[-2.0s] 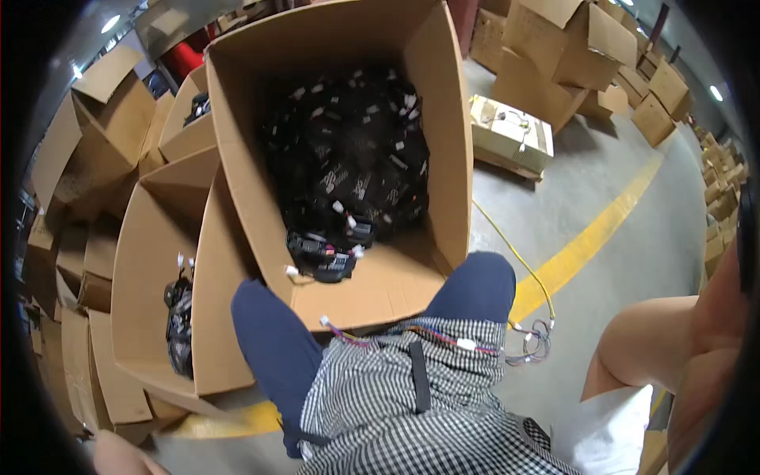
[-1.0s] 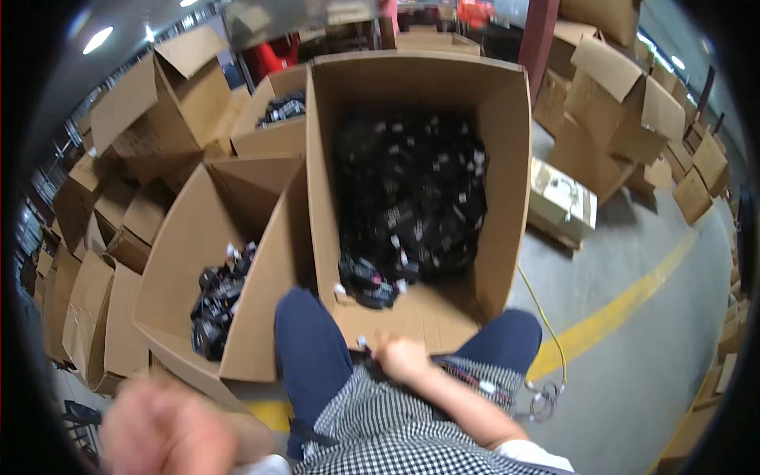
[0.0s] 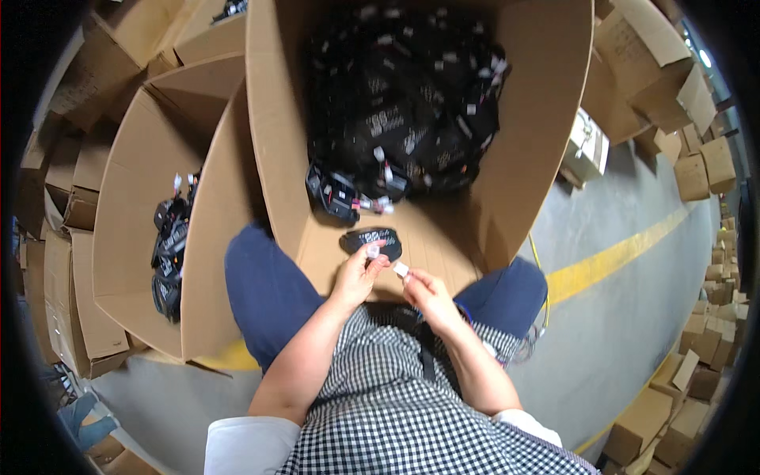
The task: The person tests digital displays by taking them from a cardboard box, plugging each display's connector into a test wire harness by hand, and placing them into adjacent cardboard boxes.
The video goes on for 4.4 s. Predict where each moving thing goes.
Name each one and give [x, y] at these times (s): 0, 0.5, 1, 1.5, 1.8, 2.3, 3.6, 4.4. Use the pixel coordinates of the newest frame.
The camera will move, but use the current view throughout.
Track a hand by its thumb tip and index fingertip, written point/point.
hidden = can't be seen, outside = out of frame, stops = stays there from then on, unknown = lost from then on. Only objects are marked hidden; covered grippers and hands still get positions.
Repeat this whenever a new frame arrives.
multicolored test wire harness: [439, 303] [453, 309] [455, 314] [384, 224] [393, 209] [464, 286] [485, 289] [403, 245]
black digital display: [372, 242] [361, 258] [354, 257] [340, 270] [347, 267] [339, 260] [324, 255] [335, 258]
black digital display: [338, 202] [338, 202] [338, 202] [346, 216] [351, 221] [377, 243] [365, 234] [357, 236]
black digital display: [317, 184] [317, 184] [317, 184] [317, 184] [317, 184] [317, 184] [317, 184] [329, 198]
left hand: [378, 257]/[378, 243] [374, 300]/[380, 281] [373, 298]/[375, 282] [361, 300]/[357, 296] [362, 292]/[359, 292] [379, 297]/[379, 278] [378, 305]/[367, 297] [388, 293]/[384, 287]
right hand: [405, 277]/[400, 289] [388, 298]/[389, 309] [386, 296]/[383, 310] [377, 210]/[373, 213] [385, 197]/[381, 200] [381, 301]/[379, 294] [395, 246]/[397, 261] [380, 213]/[375, 221]

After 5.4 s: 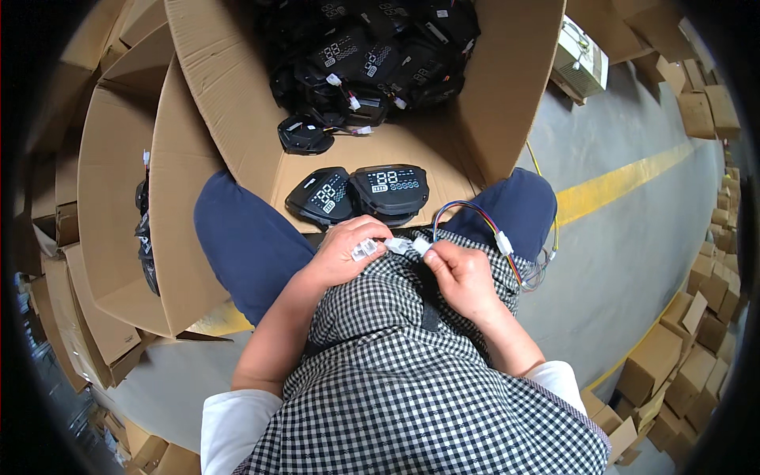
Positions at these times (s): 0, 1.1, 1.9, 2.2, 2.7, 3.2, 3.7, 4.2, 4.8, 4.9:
multicolored test wire harness: [469, 208] [464, 203] [462, 180] [356, 151] [470, 128] [466, 203] [501, 183] [492, 222] [514, 216] [517, 215]
black digital display: [321, 197] [300, 203] [298, 203] [305, 202] [297, 192] [297, 204] [300, 207] [296, 202] hidden hidden
black digital display: [394, 215] [379, 218] [370, 229] [376, 221] [372, 206] [393, 207] [395, 211] hidden hidden hidden
black digital display: [389, 188] [359, 187] [351, 185] [346, 165] [340, 164] [363, 186] [371, 192] [387, 206] hidden hidden
black digital display: [305, 134] [305, 134] [305, 134] [313, 143] [373, 87] [331, 165] [337, 170] [351, 186] [72, 205] [77, 206]
left hand: [387, 248]/[389, 238] [374, 268]/[380, 253] [362, 267]/[363, 249] [377, 258]/[367, 245] [356, 227]/[356, 220] [361, 240]/[364, 211] [371, 250]/[373, 235] [374, 275]/[385, 259] [42, 330]/[44, 303] [51, 268]/[60, 257]
right hand: [428, 253]/[432, 260] [397, 267]/[398, 281] [411, 163]/[415, 178] [353, 151]/[357, 150] [391, 133]/[372, 118] [374, 270]/[368, 258] [407, 243]/[407, 233] [410, 269]/[416, 269] [428, 220]/[433, 221] [435, 216]/[441, 218]

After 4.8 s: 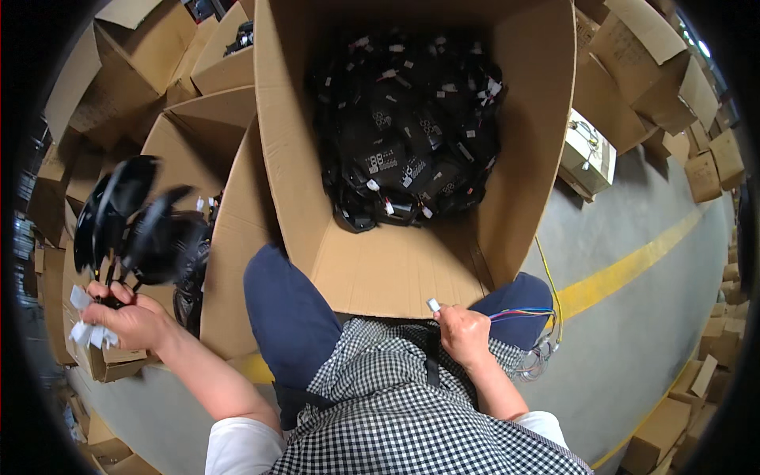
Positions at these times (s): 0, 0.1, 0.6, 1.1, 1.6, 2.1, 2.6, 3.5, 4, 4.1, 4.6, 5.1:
large open cardboard box of displays: [410, 148] [410, 148] [421, 138] [419, 166] [411, 159] [412, 187] [385, 199] stops
multicolored test wire harness: [511, 313] [513, 313] [535, 184] [522, 275] [526, 195] [536, 203] [574, 307] [501, 368] [485, 345] [482, 345] [487, 357] [493, 352]
black digital display: hidden hidden hidden hidden [339, 255] [339, 255] [337, 260] [417, 265] [378, 265] [380, 269] [380, 277] [372, 274]
left hand: [83, 307]/[92, 288] [102, 262]/[112, 258] [234, 213]/[201, 186] [307, 275]/[299, 263] [286, 191]/[268, 180] [316, 244]/[300, 220] [312, 226]/[311, 220] [383, 263]/[403, 261] [344, 307]/[355, 301] [354, 313]/[362, 304] [378, 340]/[379, 327] [322, 288]/[323, 278]
right hand: [440, 314]/[444, 315] [446, 311]/[450, 313] [537, 189]/[539, 184] [522, 275]/[526, 264] [528, 201]/[528, 197] [539, 209]/[540, 208] [639, 322]/[632, 310] [436, 329]/[438, 332] [372, 304]/[376, 301] [376, 305]/[381, 314] [380, 333]/[380, 345] [409, 308]/[406, 321]

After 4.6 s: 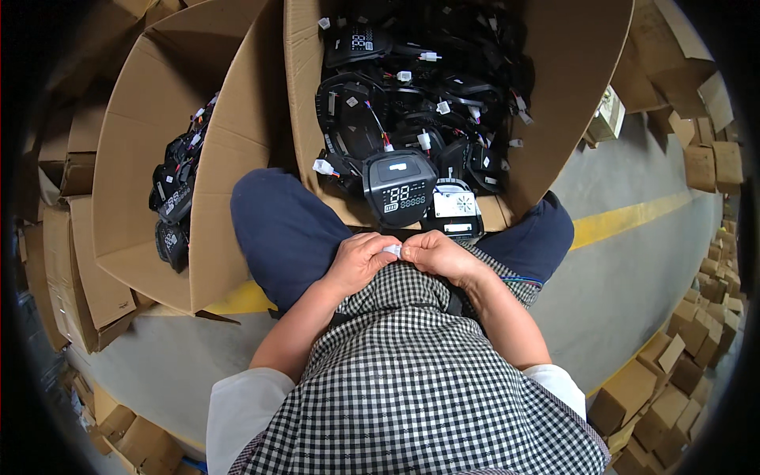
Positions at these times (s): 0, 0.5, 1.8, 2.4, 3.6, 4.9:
multicolored test wire harness: [513, 279] [517, 275] [502, 226] [492, 203] [487, 282] [447, 221]
black digital display: [399, 188] [389, 184] [407, 182] [328, 163] [320, 240] hidden
black digital display: [349, 113] [349, 113] [349, 113] [360, 106] [365, 230] [379, 211]
black digital display: hidden hidden hidden [413, 182] [413, 182] [357, 281]
left hand: [396, 257]/[396, 242] [333, 200]/[331, 189] [462, 235]/[462, 217] [405, 148]/[407, 137] [361, 314]/[360, 299] [348, 184]/[357, 183]
right hand: [401, 250]/[401, 263] [431, 222]/[426, 237] [503, 228]/[497, 241] [492, 207]/[485, 218] [391, 302]/[389, 302] [449, 225]/[445, 235]

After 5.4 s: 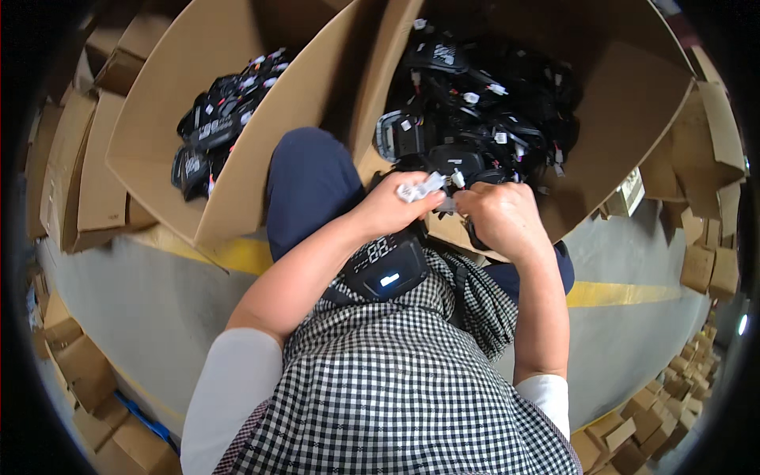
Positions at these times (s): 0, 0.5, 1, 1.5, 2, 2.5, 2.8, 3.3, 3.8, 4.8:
multicolored test wire harness: [457, 205] [520, 260] [523, 201] [483, 181] [485, 247] [505, 195] [482, 147] [525, 289] [523, 301] [517, 306]
black digital display: hidden [480, 191] [455, 234] [405, 264] [412, 267] [384, 225] [197, 105] hidden hidden hidden
black digital display: hidden hidden hidden hidden hidden hidden hidden [491, 154] [483, 187] [404, 219]
left hand: [443, 194]/[437, 204] [442, 187]/[438, 177] [430, 178]/[430, 177] [431, 187]/[431, 178] [435, 201]/[437, 186] [343, 156]/[344, 115] [117, 88]/[104, 80] [368, 179]/[385, 148] [438, 274]/[442, 246] [403, 289]/[406, 270]
right hand: [480, 209]/[468, 206] [462, 219]/[466, 221] [518, 203]/[504, 205] [483, 183]/[473, 196] [457, 193]/[458, 209] [511, 169]/[502, 172] [480, 155]/[475, 156] [457, 226]/[452, 218] [460, 269]/[446, 264] [419, 283]/[419, 288]

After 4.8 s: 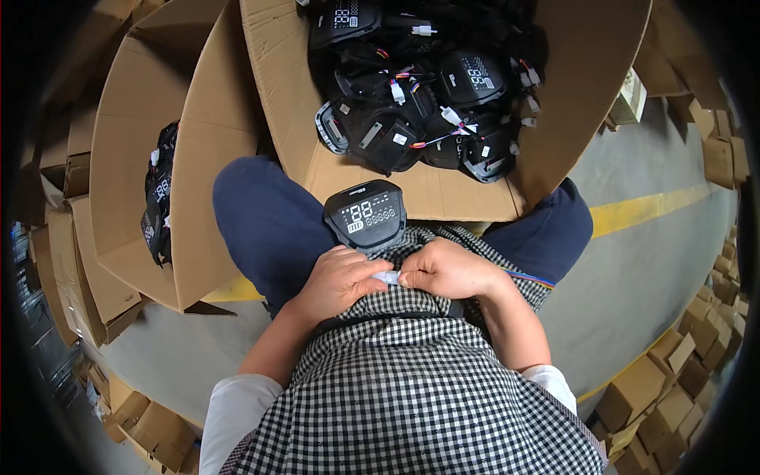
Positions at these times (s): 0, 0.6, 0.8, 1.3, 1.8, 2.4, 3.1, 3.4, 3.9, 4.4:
multicolored test wire harness: [525, 277] [533, 274] [533, 261] [510, 264] [526, 280] [474, 196] [520, 261] [524, 281] [524, 285] [488, 177]
black digital display: [366, 215] [370, 216] [371, 217] [348, 200] [345, 201] [347, 200] [351, 198] [349, 197] [339, 200] [337, 201]
black digital display: [384, 140] [384, 140] [387, 141] [400, 191] [399, 193] [403, 199] [397, 189] [395, 190] [382, 194] [378, 192]
black digital display: hidden hidden hidden [444, 140] [444, 140] [443, 143] [446, 192] [442, 192] [429, 191] [423, 186]
left hand: [387, 292]/[386, 269] [378, 284]/[384, 261] [382, 278]/[385, 266] [373, 247]/[377, 232] [392, 267]/[390, 251] [385, 256]/[384, 253] [405, 253]/[418, 238] [408, 252]/[408, 238] [404, 267]/[408, 249] [393, 263]/[391, 247]
right hand: [402, 282]/[406, 284] [429, 172]/[425, 184] [435, 125]/[427, 129] [397, 256]/[402, 250] [403, 264]/[414, 279] [461, 140]/[460, 139] [424, 261]/[426, 254] [437, 252]/[433, 267] [418, 263]/[418, 280] [482, 142]/[475, 145]

